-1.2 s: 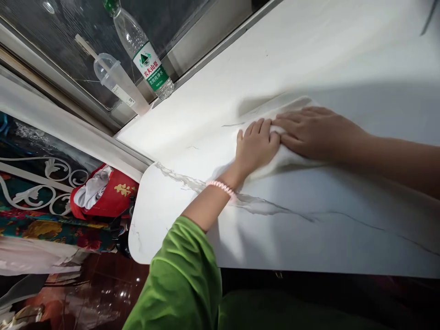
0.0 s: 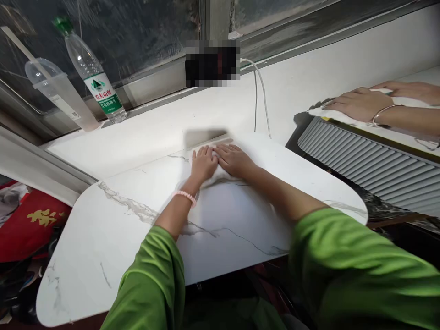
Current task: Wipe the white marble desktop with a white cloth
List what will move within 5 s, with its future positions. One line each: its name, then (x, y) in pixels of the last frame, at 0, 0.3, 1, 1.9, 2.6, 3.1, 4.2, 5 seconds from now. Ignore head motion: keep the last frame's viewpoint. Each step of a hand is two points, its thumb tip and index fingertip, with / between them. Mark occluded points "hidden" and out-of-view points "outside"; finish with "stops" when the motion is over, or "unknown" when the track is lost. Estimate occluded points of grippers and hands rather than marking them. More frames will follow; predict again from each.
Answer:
white folded cloth: (216, 160) (279, 207) (248, 154) (249, 205) (218, 165) (213, 156) (187, 173) (192, 213)
left hand: (214, 156)/(214, 149) (281, 199)/(266, 179) (246, 147)/(242, 139) (249, 199)/(241, 180) (215, 158)/(213, 149) (209, 149)/(209, 143) (183, 170)/(185, 161) (187, 208)/(188, 192)
right hand: (219, 158)/(214, 150) (280, 198)/(267, 182) (251, 146)/(242, 140) (253, 198)/(239, 181) (219, 157)/(212, 152) (215, 149)/(208, 144) (188, 169)/(183, 165) (191, 209)/(184, 194)

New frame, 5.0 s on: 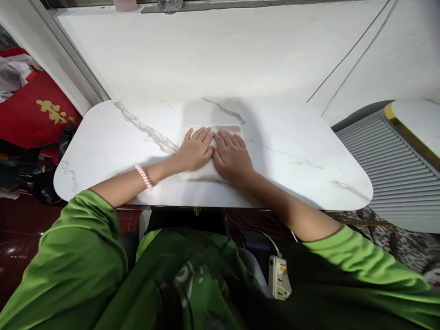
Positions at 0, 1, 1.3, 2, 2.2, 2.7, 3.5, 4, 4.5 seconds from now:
white folded cloth: (212, 154) (182, 113) (181, 110) (153, 169) (145, 173) (141, 124) (96, 174) (100, 147) (119, 119)
left hand: (210, 147)/(214, 134) (178, 109)/(183, 104) (177, 104)/(182, 99) (150, 163)/(153, 149) (141, 167)/(145, 154) (136, 114)/(141, 111) (90, 162)/(96, 152) (99, 138)/(104, 130) (117, 112)/(123, 107)
right hand: (214, 149)/(210, 134) (184, 111)/(179, 104) (184, 106)/(180, 102) (153, 165)/(152, 149) (145, 170)/(142, 154) (141, 120)/(139, 115) (93, 169)/(93, 153) (100, 143)/(102, 132) (119, 115)/(121, 110)

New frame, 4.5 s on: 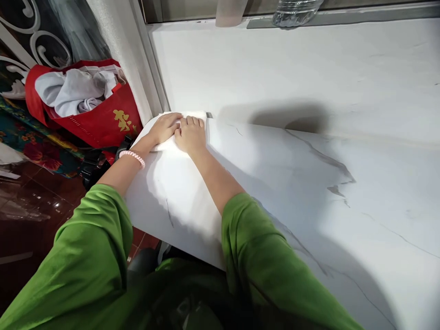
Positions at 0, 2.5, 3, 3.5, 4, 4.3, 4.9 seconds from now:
white folded cloth: (177, 131) (222, 140) (222, 142) (226, 154) (239, 197) (245, 207) (251, 134)
left hand: (178, 124)/(184, 118) (224, 133)/(229, 125) (223, 134)/(228, 125) (225, 147)/(229, 136) (239, 194)/(248, 172) (247, 201)/(255, 179) (249, 132)/(257, 119)

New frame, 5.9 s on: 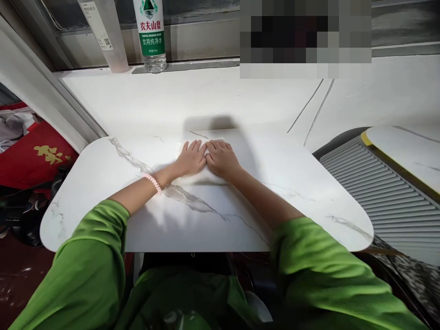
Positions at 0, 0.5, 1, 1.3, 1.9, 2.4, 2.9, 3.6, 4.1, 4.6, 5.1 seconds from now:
white folded cloth: (206, 161) (209, 152) (254, 221) (248, 188) (230, 140) (285, 184) (302, 186) (269, 142) (271, 175) (256, 199) (226, 143)
left hand: (204, 157)/(205, 145) (208, 147)/(209, 138) (262, 218)/(260, 195) (254, 183)/(253, 167) (233, 134)/(233, 127) (298, 179)/(286, 161) (313, 182)/(300, 164) (274, 134)/(273, 127) (276, 169)/(281, 159) (258, 193)/(264, 176) (231, 138)/(232, 130)
right hand: (208, 154)/(205, 148) (215, 145)/(210, 137) (266, 217)/(258, 195) (258, 181)/(250, 167) (240, 134)/(233, 129) (301, 177)/(286, 163) (317, 179)/(297, 164) (279, 134)/(270, 126) (280, 170)/(273, 157) (260, 192)/(253, 173) (233, 135)/(227, 130)

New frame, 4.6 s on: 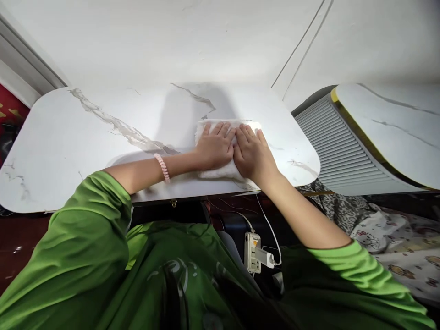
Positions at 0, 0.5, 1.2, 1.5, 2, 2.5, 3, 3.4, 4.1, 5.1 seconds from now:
white folded cloth: (230, 151) (206, 99) (197, 158) (187, 158) (176, 101) (172, 107) (156, 175) (141, 133) (134, 121) (95, 117)
left hand: (232, 144)/(239, 129) (211, 91)/(213, 83) (199, 154)/(203, 137) (188, 154)/(191, 137) (171, 94)/(177, 85) (171, 103)/(172, 92) (154, 171)/(158, 153) (138, 128)/(141, 115) (130, 117)/(134, 104) (86, 111)/(95, 101)
right hand: (234, 142)/(229, 126) (213, 87)/(208, 82) (200, 157)/(195, 133) (190, 158)/(185, 133) (174, 95)/(172, 85) (175, 104)/(173, 93) (156, 177)/(158, 152) (142, 131)/(140, 115) (134, 120)/(133, 104) (92, 112)/(93, 100)

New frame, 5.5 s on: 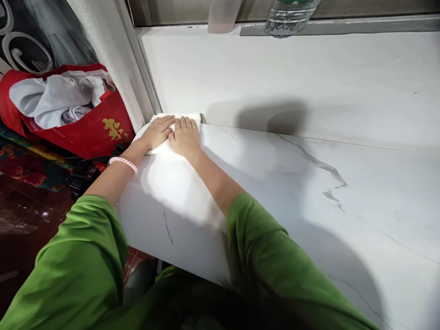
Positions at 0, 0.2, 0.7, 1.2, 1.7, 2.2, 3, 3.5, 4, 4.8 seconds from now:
white folded cloth: (172, 134) (162, 148) (138, 197) (170, 139) (181, 153) (200, 238) (221, 154) (258, 242) (244, 166) (263, 193)
left hand: (169, 130)/(178, 122) (159, 144)/(167, 134) (133, 191)/(142, 174) (170, 132)/(175, 124) (176, 149)/(183, 137) (201, 231)/(206, 206) (224, 145)/(225, 136) (263, 239)/(268, 214) (245, 156)/(250, 144) (266, 186)/(269, 168)
right hand: (172, 134)/(177, 121) (159, 148)/(168, 132) (131, 199)/(143, 175) (172, 136)/(177, 124) (179, 153)/(183, 137) (202, 242)/(204, 207) (228, 150)/(225, 135) (264, 245)/(260, 211) (253, 161)/(245, 146) (275, 191)/(267, 168)

